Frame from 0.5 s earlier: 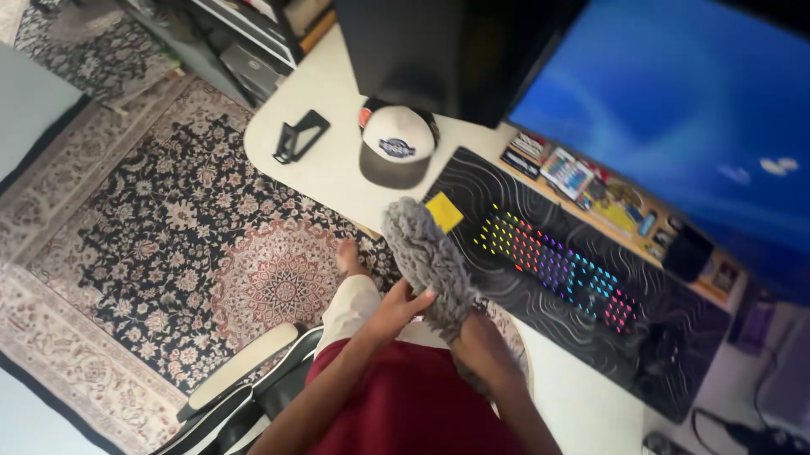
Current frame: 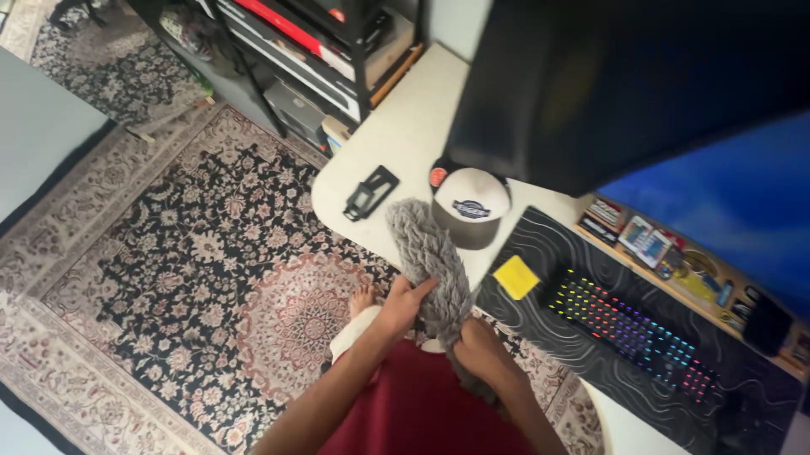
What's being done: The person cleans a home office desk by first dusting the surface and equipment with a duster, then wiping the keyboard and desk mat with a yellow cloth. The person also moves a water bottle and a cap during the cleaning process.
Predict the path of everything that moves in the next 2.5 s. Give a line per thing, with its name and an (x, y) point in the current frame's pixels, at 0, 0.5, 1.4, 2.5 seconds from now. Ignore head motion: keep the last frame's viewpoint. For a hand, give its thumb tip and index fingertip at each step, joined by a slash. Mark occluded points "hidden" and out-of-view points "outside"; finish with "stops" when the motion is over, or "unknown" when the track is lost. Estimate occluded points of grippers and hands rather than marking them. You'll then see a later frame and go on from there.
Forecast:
gray fluffy duster: (435, 273) (369, 227) (345, 136) (237, 62)
left hand: (436, 279)/(442, 269) (358, 216)/(363, 205) (327, 116)/(325, 106) (221, 69)/(232, 65)
right hand: (460, 339)/(457, 326) (376, 278)/(381, 261) (363, 216)/(375, 215) (241, 124)/(241, 113)

